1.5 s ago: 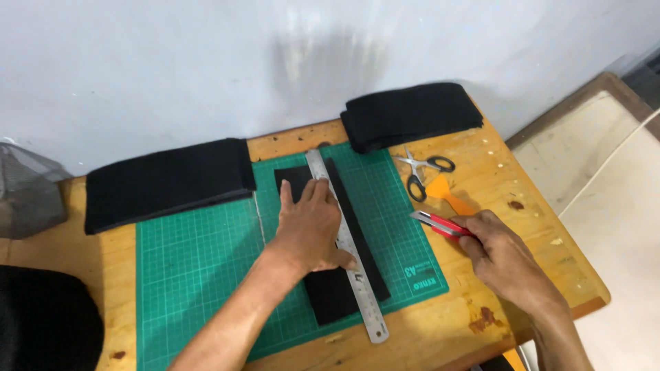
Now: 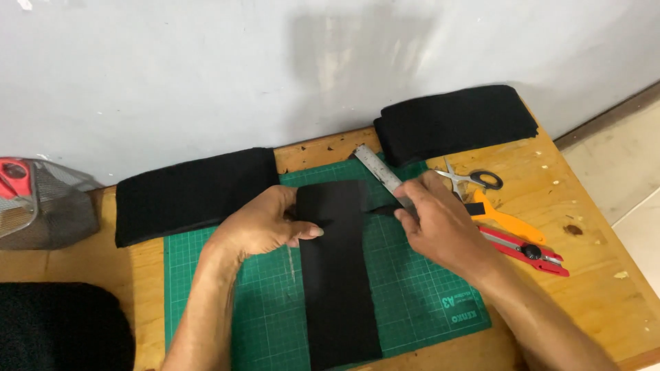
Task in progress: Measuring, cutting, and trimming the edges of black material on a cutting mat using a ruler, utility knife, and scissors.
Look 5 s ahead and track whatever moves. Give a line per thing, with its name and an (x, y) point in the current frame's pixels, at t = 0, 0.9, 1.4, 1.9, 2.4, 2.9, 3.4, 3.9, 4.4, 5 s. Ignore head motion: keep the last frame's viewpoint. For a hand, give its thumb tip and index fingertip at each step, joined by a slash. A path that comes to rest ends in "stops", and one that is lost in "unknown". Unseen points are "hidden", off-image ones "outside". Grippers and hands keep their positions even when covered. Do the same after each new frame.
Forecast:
black fabric panel: (338, 273) (347, 278) (339, 272) (323, 281) (310, 287) (339, 275) (360, 294) (359, 296) (360, 298) (361, 285)
steel ruler: (415, 206) (418, 250) (418, 250) (418, 250) (418, 250) (418, 250) (418, 250) (418, 250) (386, 229) (395, 246)
thin black fabric offcut: (384, 210) (381, 223) (377, 242) (381, 238) (406, 236) (402, 224) (386, 248) (383, 250) (381, 255) (386, 249)
left hand: (323, 232)/(318, 224) (363, 207)/(356, 198) (372, 198)/(368, 202) (376, 214)/(373, 215) (380, 220)/(377, 219) (380, 209)/(380, 209) (373, 218)/(373, 205) (369, 208)/(369, 204) (356, 212)/(358, 212) (344, 206)/(347, 191)
right hand: (399, 216)/(397, 197) (378, 200)/(386, 221) (371, 205)/(375, 223) (378, 209)/(379, 224) (400, 222)/(400, 247) (408, 200)/(395, 228) (378, 213)/(377, 230) (376, 208)/(386, 233) (396, 230)/(390, 212) (473, 208)/(495, 190)

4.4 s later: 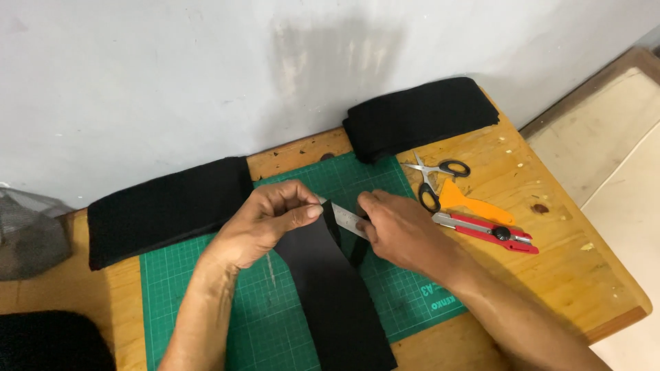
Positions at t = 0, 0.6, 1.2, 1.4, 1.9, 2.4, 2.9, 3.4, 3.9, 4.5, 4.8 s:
black fabric panel: (332, 294) (336, 282) (324, 278) (321, 277) (318, 279) (323, 289) (323, 292) (320, 294) (331, 298) (340, 288) (341, 294)
steel ruler: (356, 225) (373, 242) stops
black-handled scissors: (431, 175) (435, 173) (429, 176) (437, 172) (331, 233) (320, 237) (321, 240) (318, 239) (323, 244) (332, 222) (335, 216)
thin black fabric offcut: (353, 250) (359, 245) (356, 240) (357, 237) (367, 208) (366, 210) (365, 211) (366, 212) (370, 216) (377, 213) (377, 213)
left hand: (322, 210)/(325, 210) (313, 205)/(315, 191) (303, 200)/(297, 184) (296, 200)/(304, 183) (290, 211)/(294, 181) (289, 217)/(291, 185) (292, 224)/(296, 191) (290, 224)/(294, 189) (295, 226)/(299, 194) (308, 206)/(304, 175) (311, 211)/(306, 176)
right hand: (367, 225)/(361, 208) (438, 197)/(458, 178) (432, 195)/(462, 199) (441, 190)/(471, 182) (341, 238)/(367, 253) (331, 234)/(361, 255) (332, 244)/(355, 259) (330, 243)/(349, 260) (330, 247)/(348, 262) (338, 234)/(335, 242) (340, 230)/(334, 236)

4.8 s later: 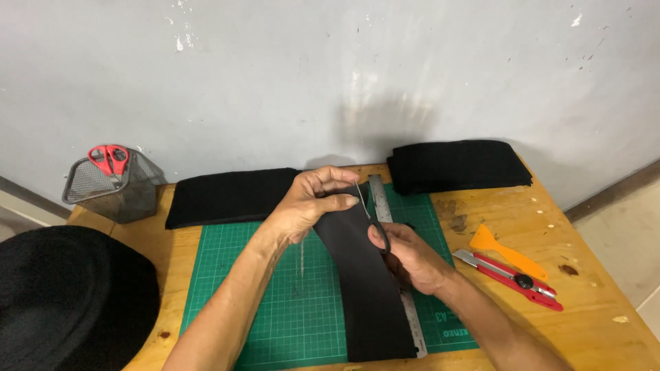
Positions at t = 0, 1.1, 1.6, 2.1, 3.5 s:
black fabric panel: (366, 278) (366, 276) (367, 278) (365, 278) (327, 286)
black-handled scissors: (372, 220) (374, 221) (375, 222) (373, 220) (359, 251)
thin black fabric offcut: (408, 227) hidden hidden hidden (361, 266)
left hand: (356, 201)/(357, 176) (358, 203)/(359, 172) (361, 206)/(362, 172) (363, 211)/(364, 176) (306, 237)/(311, 212)
right hand: (373, 236)/(366, 243) (376, 233)/(376, 241) (376, 232)/(378, 241) (372, 231)/(375, 247) (372, 269)/(366, 232)

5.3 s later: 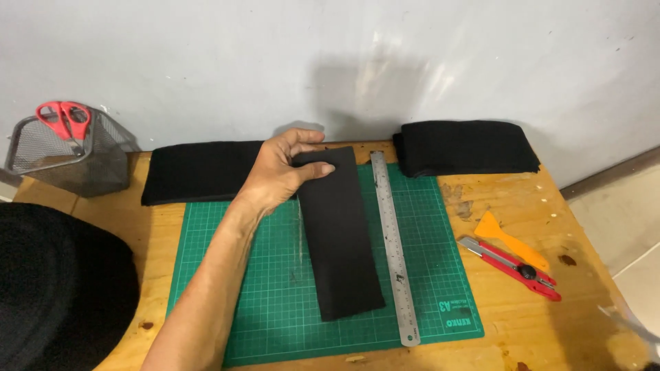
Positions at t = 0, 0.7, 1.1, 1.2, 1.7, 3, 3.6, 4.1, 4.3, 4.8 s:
black fabric panel: (338, 235) (348, 168) (343, 120) (344, 120) (241, 34) (291, 82) (313, 217) (330, 215) (321, 215) (339, 169)
black-handled scissors: hidden (392, 148) (384, 123) (387, 118) (375, 148) (411, 180) (426, 171) (390, 197) (406, 231) (415, 224)
left hand: (331, 169)/(323, 135) (341, 162)/(325, 137) (372, 185)/(365, 155) (374, 191)/(366, 163) (309, 126)/(299, 119) (358, 141)/(363, 146) (373, 155)/(362, 129) (362, 160)/(356, 164) (360, 158)/(357, 171) (375, 161)/(351, 195)
right hand: (530, 321)/(558, 272) (374, 173)/(398, 155) (366, 143)/(389, 127) (368, 140)/(390, 124) (366, 169)/(370, 186) (392, 197)/(389, 187) (416, 182)/(401, 196) (395, 209)/(374, 219) (385, 236)/(376, 232) (403, 241)/(391, 229)

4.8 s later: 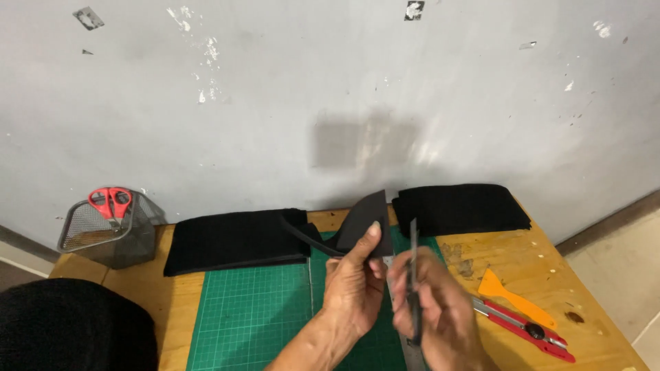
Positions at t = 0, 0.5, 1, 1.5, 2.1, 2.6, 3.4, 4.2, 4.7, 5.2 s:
black fabric panel: (345, 235) (322, 213) (270, 226) (265, 225) (264, 221) (262, 222) (269, 226) (284, 226) (295, 228) (302, 232)
black-handled scissors: (414, 283) (417, 247) (389, 262) (385, 266) (382, 265) (381, 263) (384, 265) (394, 258) (401, 251) (406, 244)
left hand: (376, 227)/(358, 258) (375, 223)/(368, 229) (363, 218)/(346, 205) (361, 214)/(356, 227) (357, 213)/(355, 225) (358, 215)/(356, 225) (365, 218)/(363, 227) (378, 227)/(369, 227) (387, 235)/(377, 228) (395, 240)/(386, 235)
right hand: (404, 299)/(394, 288) (413, 260)/(399, 271) (385, 276)/(381, 289) (389, 275)/(389, 296) (381, 276)/(386, 299) (380, 274)/(376, 295) (380, 280)/(378, 291) (389, 273)/(386, 279) (394, 265)/(381, 262) (398, 257)/(386, 264)

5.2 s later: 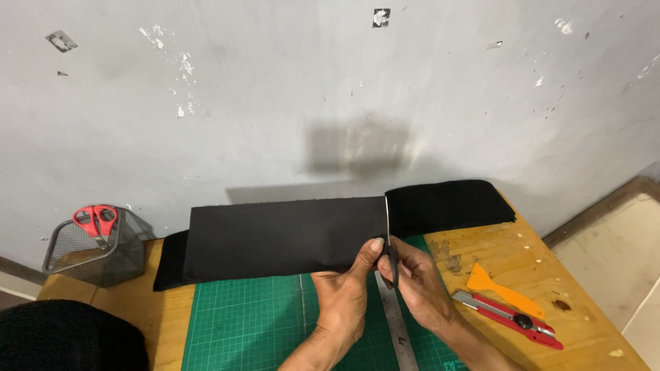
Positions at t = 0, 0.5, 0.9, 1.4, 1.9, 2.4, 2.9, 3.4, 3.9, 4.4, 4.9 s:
black fabric panel: (287, 237) (295, 239) (332, 215) (281, 171) (269, 164) (273, 166) (275, 166) (280, 170) (290, 174) (299, 178) (300, 180)
black-handled scissors: (390, 243) (405, 231) (425, 216) (389, 252) (367, 267) (366, 266) (368, 264) (368, 262) (368, 263) (372, 263) (374, 263)
left hand: (378, 240)/(369, 236) (386, 245)/(380, 246) (383, 244)/(377, 230) (333, 218)/(320, 205) (320, 218)/(307, 202) (322, 219)/(309, 201) (323, 220)/(310, 202) (329, 223)/(316, 203) (337, 227)/(326, 211) (341, 231)/(330, 217) (345, 232)/(335, 218)
right hand: (382, 257)/(371, 264) (397, 242)/(396, 261) (404, 241)/(425, 222) (383, 262)/(383, 275) (365, 283)/(367, 297) (369, 277)/(374, 299) (366, 279)/(372, 295) (366, 275)/(371, 294) (373, 273)/(374, 295) (375, 274)/(374, 291) (372, 272)/(370, 288)

